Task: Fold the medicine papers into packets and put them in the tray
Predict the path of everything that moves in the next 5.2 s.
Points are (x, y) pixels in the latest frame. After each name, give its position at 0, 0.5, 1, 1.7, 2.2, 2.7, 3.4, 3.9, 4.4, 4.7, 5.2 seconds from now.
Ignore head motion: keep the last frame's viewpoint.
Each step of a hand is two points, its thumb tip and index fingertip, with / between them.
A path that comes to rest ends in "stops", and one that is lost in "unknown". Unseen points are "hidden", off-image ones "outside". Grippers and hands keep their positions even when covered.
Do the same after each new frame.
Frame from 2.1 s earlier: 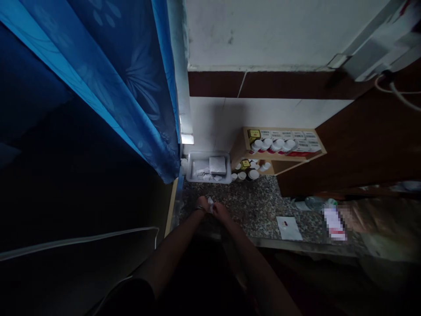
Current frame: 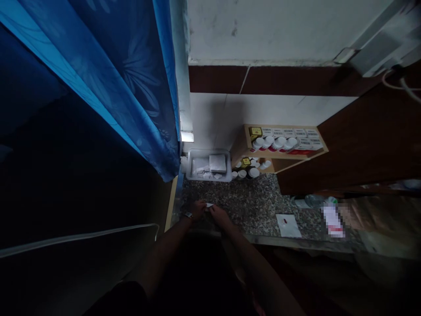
white medicine paper: (209, 205) (210, 207) (210, 206) (211, 210) (210, 208) (210, 212) (213, 215) (212, 211) stops
left hand: (204, 208)/(207, 210) (202, 215)/(208, 214) (204, 214)/(209, 209) (207, 216)/(211, 212) (207, 216)/(211, 214) (206, 219)/(211, 215) (205, 221)/(212, 214) (209, 224)/(213, 213) (208, 217)/(208, 217) (208, 214)/(209, 217) (208, 211)/(209, 211)
right hand: (212, 213)/(209, 212) (213, 215)/(208, 211) (210, 206)/(211, 206) (213, 210)/(212, 211) (212, 214)/(209, 211) (211, 224)/(208, 213) (217, 218)/(213, 211) (213, 214)/(214, 215) (211, 215)/(210, 215) (214, 215)/(211, 215) (211, 212)/(212, 212)

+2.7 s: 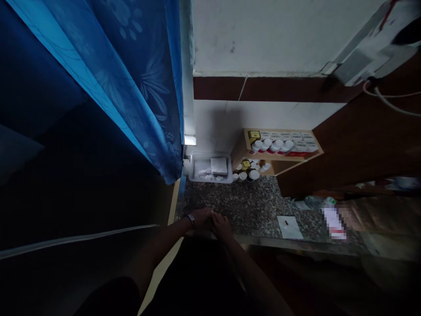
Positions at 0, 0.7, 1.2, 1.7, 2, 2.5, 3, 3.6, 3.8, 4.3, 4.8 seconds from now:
left hand: (208, 219)/(213, 216) (208, 222)/(214, 215) (211, 225)/(215, 214) (211, 218)/(211, 219) (211, 215)/(211, 218) (210, 213)/(211, 212) stops
right hand: (213, 225)/(210, 214) (219, 219)/(215, 213) (216, 215)/(216, 217) stops

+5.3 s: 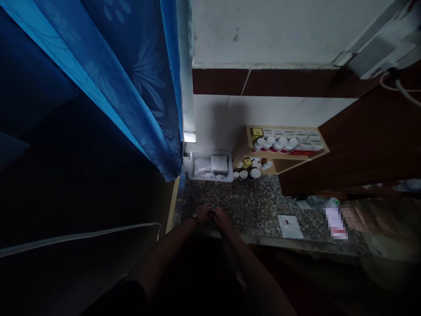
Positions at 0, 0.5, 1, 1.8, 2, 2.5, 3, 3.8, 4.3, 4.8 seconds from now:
white medicine paper: (212, 211) (212, 211) (212, 210) (213, 209) (211, 209) (212, 209) (211, 205) (206, 173) (209, 175) (209, 175)
left hand: (210, 215)/(212, 214) (210, 213)/(211, 214) (211, 212)/(210, 207) (210, 224)/(212, 210) (211, 224)/(213, 210) (212, 216)/(215, 210) (207, 206)/(208, 207) (202, 170)/(202, 171) (215, 204)/(218, 203) (244, 223)/(249, 214)
right hand: (215, 215)/(211, 214) (213, 213)/(213, 215) (212, 212)/(216, 208) (212, 221)/(212, 209) (212, 221)/(212, 209) (216, 218)/(210, 208) (214, 208)/(212, 207) (206, 170)/(205, 171) (263, 213)/(266, 210) (262, 225)/(265, 221)

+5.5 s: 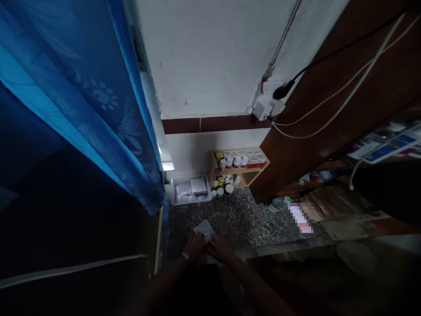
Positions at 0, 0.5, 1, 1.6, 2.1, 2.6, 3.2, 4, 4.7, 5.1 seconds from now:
white medicine paper: (205, 231) (202, 234) (201, 234) (201, 234) (199, 232) (199, 231) (200, 230) (200, 228) (199, 225) (198, 225)
left hand: (204, 247)/(206, 241) (201, 257)/(207, 244) (200, 247)/(202, 243) (199, 246)/(199, 245) (202, 247)/(201, 245) (204, 243)/(204, 243) (195, 238)/(196, 240) (195, 234)/(196, 235) (202, 241)/(205, 234) (203, 241)/(205, 233)
right hand: (209, 249)/(207, 242) (206, 252)/(202, 241) (211, 248)/(204, 241) (208, 247)/(202, 239) (209, 248)/(203, 241) (208, 247)/(203, 239) (207, 237)/(208, 240) (206, 233)/(206, 235) (208, 230)/(208, 233) (208, 233)/(203, 228)

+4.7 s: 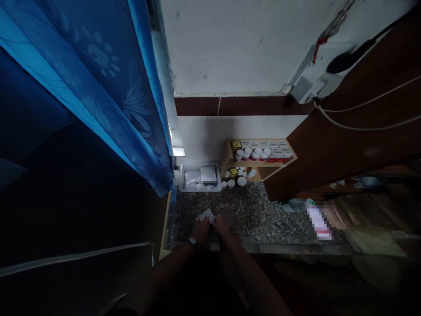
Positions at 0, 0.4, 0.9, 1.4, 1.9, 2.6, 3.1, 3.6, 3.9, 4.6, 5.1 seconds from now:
left hand: (207, 229)/(211, 223) (208, 229)/(211, 221) (208, 227)/(208, 223) (207, 228)/(208, 228) (203, 221)/(205, 220) (202, 217)/(203, 214) (203, 215)/(204, 212) (206, 214)/(205, 213) (203, 214)/(204, 214) (201, 215)/(203, 217) (201, 218)/(204, 219)
right hand: (214, 220)/(214, 222) (214, 222)/(209, 217) (213, 225)/(209, 221) (212, 225)/(209, 222) (210, 221)/(211, 220) (209, 219)/(210, 219) (209, 219)/(210, 219) (210, 219)/(210, 219) (210, 219)/(210, 219) (210, 219)/(209, 218) (206, 223)/(204, 221)

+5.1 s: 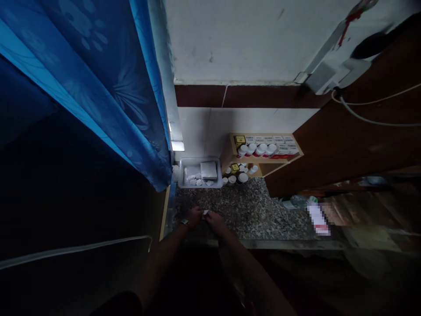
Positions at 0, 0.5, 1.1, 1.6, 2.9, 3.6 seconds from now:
left hand: (201, 215)/(204, 216) (201, 220)/(204, 219) (201, 225)/(206, 221) (201, 228)/(207, 222) (203, 232)/(207, 221) (202, 227)/(208, 222)
right hand: (207, 220)/(204, 218) (211, 223)/(205, 217) (210, 219)/(207, 211) (210, 210)/(208, 210) (207, 218)/(206, 219) (216, 218)/(215, 217)

